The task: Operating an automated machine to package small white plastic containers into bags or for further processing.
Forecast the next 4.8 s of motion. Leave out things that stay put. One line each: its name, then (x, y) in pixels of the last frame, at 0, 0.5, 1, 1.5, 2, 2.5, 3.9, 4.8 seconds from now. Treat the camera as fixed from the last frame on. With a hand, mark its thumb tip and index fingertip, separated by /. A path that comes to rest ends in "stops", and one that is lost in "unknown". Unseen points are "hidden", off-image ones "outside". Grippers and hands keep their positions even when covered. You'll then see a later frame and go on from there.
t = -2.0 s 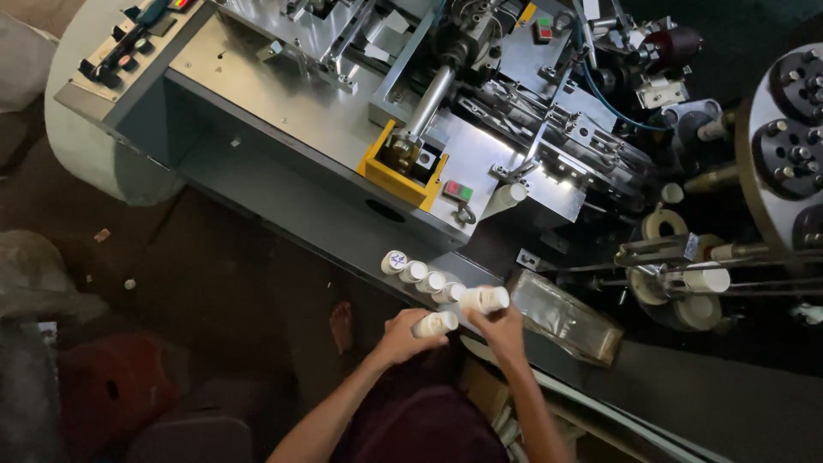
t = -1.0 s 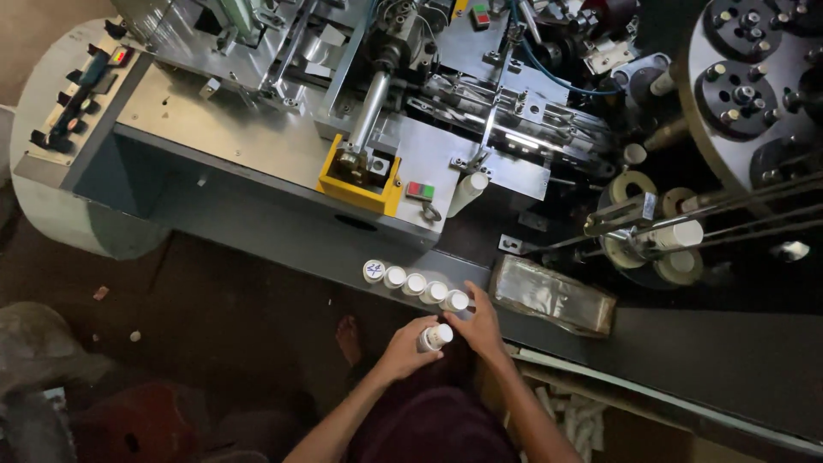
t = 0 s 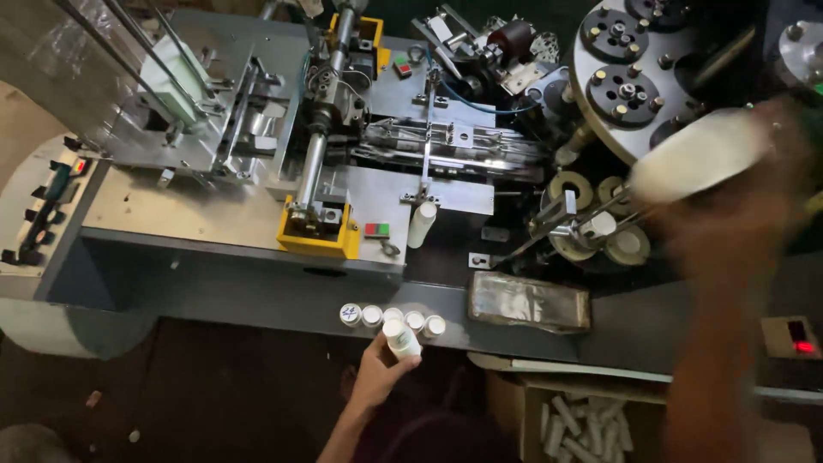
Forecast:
stack of white cups: (401, 340) (429, 341) (471, 334) (458, 326) stops
short stack of white cups: (698, 157) (457, 346) hidden hidden hidden hidden hidden hidden
short stack of white cups: (599, 226) (599, 226) (599, 226) (599, 226) (615, 224) (555, 226) (456, 269) hidden
tall stack of white cups: (422, 224) (422, 224) (422, 224) (422, 224) (422, 224) (422, 224) (422, 224) (437, 212)
left hand: (418, 361)/(410, 333) (407, 356)/(417, 322) (430, 390)/(427, 359) (425, 392)/(422, 365) (424, 376)/(420, 351) (422, 378)/(416, 356) (427, 390)/(424, 371) (384, 376)/(377, 361)
right hand: (648, 195)/(726, 137) (445, 365)/(453, 329) (458, 351)/(468, 328) (488, 328)/(497, 311) (595, 238)/(632, 203) (546, 251)/(563, 206) (454, 277)/(468, 258) (429, 231)/(439, 212)

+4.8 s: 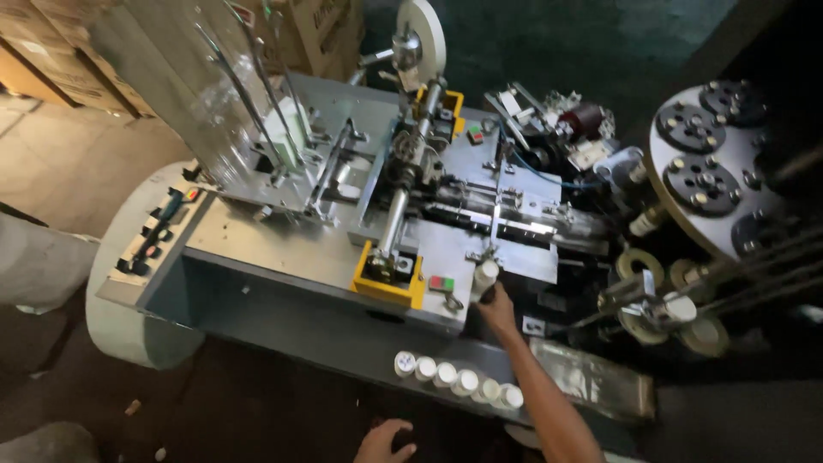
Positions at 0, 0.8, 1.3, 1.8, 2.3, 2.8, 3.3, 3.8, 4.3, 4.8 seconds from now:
tall stack of white cups: (484, 280) (499, 404) (540, 448) (514, 418) (523, 423) (511, 408) stops
stack of white cups: hidden hidden (485, 448) (470, 451) (478, 450) (476, 448) (542, 440) (534, 414) stops
short stack of white cups: (678, 310) (678, 310) (678, 310) (678, 310) (678, 310) (678, 310) (678, 310) (678, 310) outside outside
left hand: (413, 444)/(408, 426) (480, 454)/(463, 396) outside/(487, 445) outside/(472, 443) outside/(478, 442) outside/(477, 443) outside/(500, 446) outside/(466, 441) (490, 448)/(490, 421) outside/(523, 438)
right hand: (474, 298)/(485, 280) (479, 432)/(479, 395) (514, 454)/(528, 429) (516, 440)/(531, 414) (513, 430)/(527, 414) (516, 431)/(531, 408) (523, 446)/(539, 422) (644, 374)/(668, 359) outside outside/(515, 450)

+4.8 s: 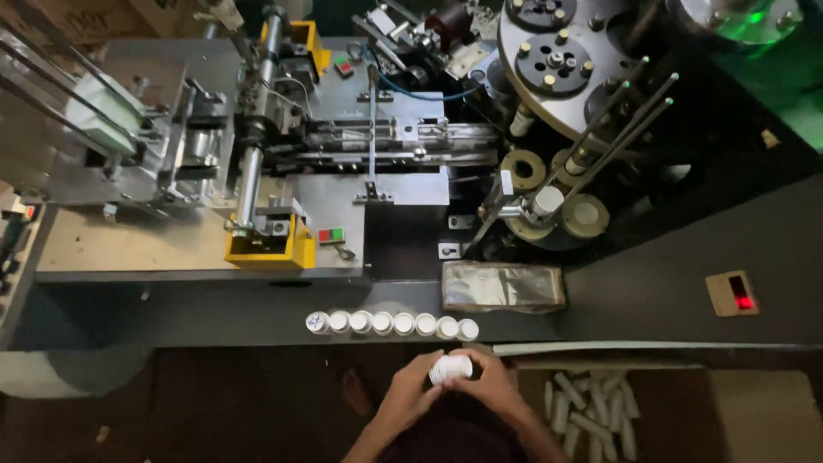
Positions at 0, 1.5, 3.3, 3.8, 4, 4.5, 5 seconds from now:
short stack of white cups: (451, 370) (434, 315) hidden hidden hidden hidden hidden
left hand: (441, 386)/(443, 349) (431, 360)/(412, 321) outside/(241, 450) outside unknown
right hand: (448, 386)/(446, 361) (432, 320)/(438, 309) (490, 273)/(494, 273) unknown

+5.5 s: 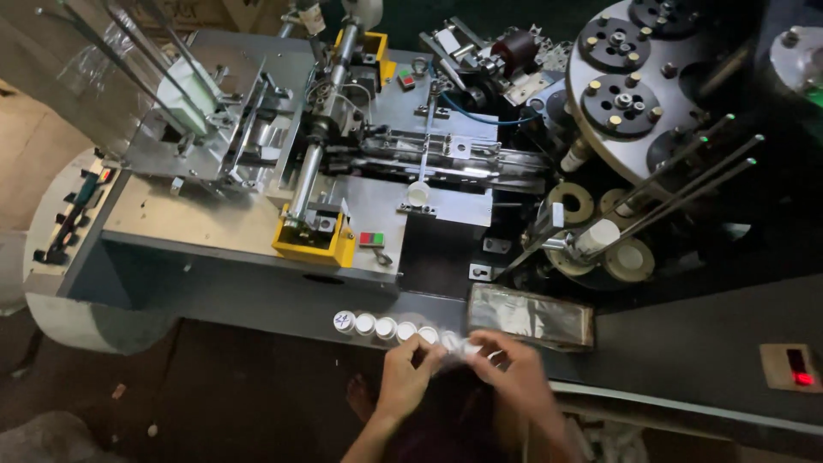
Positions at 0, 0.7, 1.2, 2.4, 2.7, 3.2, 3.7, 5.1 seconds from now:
stack of white cups: (483, 349) (483, 349) (483, 349) (532, 390) (517, 404) (522, 405) hidden hidden
clear plastic bag: (453, 352) (453, 364) (486, 394) (539, 392) (516, 401) (520, 401) hidden hidden
clear plastic bag: hidden hidden hidden hidden hidden hidden (522, 310) (445, 358)
left hand: (441, 350)/(435, 360) (461, 346)/(448, 352) (475, 380)/(478, 382) (477, 347)/(502, 354) (506, 362)/(506, 365) (506, 391)/(502, 381) (462, 394)/(459, 387) (453, 334)/(446, 351)
right hand: (469, 359)/(471, 337) (457, 394)/(452, 383) (512, 372)/(506, 380) (494, 354)/(486, 351) (507, 360)/(492, 363) (518, 407)/(520, 387) (500, 306)/(510, 307) (461, 373)/(451, 368)

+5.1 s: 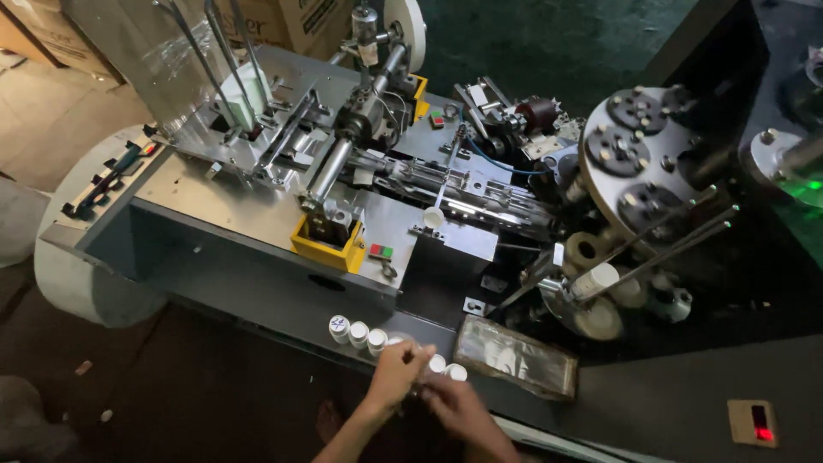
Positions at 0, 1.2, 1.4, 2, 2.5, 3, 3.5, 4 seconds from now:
tall stack of white cups: (457, 374) (442, 392) (453, 400) (465, 432) (468, 426) hidden hidden hidden
clear plastic bag: (419, 378) (443, 391) (457, 395) (469, 419) (470, 419) hidden hidden hidden
clear plastic bag: hidden hidden hidden hidden hidden (508, 354) (445, 380) (428, 384)
left hand: (432, 350)/(422, 367) (425, 385)/(419, 389) (428, 391)/(427, 393) (457, 387)/(461, 391) (459, 402)/(456, 396) (447, 414)/(445, 411) (431, 377)/(421, 356) (431, 370)/(432, 380)
right hand: (433, 391)/(424, 385) (451, 392)/(448, 382) (447, 407)/(448, 390) (461, 384)/(451, 384) (471, 449)/(474, 423) (494, 346)/(499, 348) (462, 370)/(464, 367) (437, 384)/(438, 365)

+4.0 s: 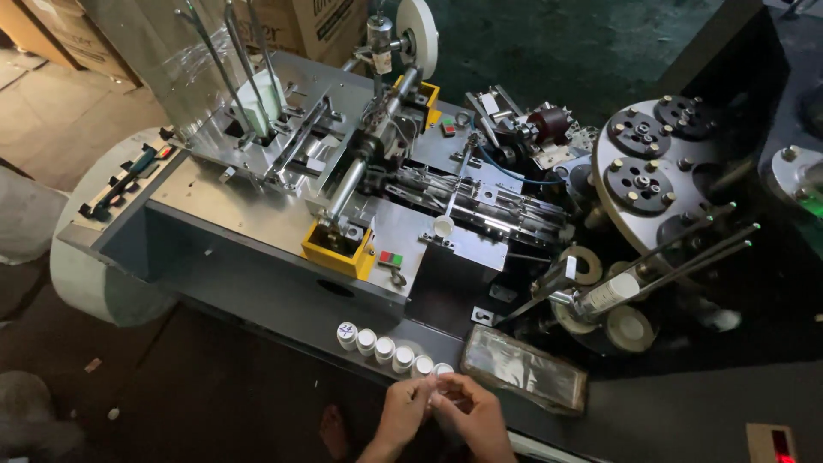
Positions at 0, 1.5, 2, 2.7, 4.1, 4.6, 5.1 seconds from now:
stack of white cups: (444, 370) (444, 370) (456, 414) (481, 442) hidden hidden hidden
clear plastic bag: (431, 396) (442, 400) (462, 410) (478, 436) hidden hidden hidden
clear plastic bag: hidden hidden hidden hidden (509, 365) (446, 392) (434, 397)
left hand: (434, 382)/(435, 393) (428, 386)/(431, 388) (433, 407)/(434, 409) (463, 400)/(460, 396) (436, 424)/(435, 411) (431, 375)/(423, 383) (419, 371)/(419, 390)
right hand: (440, 397)/(442, 377) (455, 371)/(451, 370) (452, 426)/(459, 406) (459, 425)/(462, 408) (497, 354)/(504, 363) (463, 387)/(464, 381) (464, 393)/(457, 382)

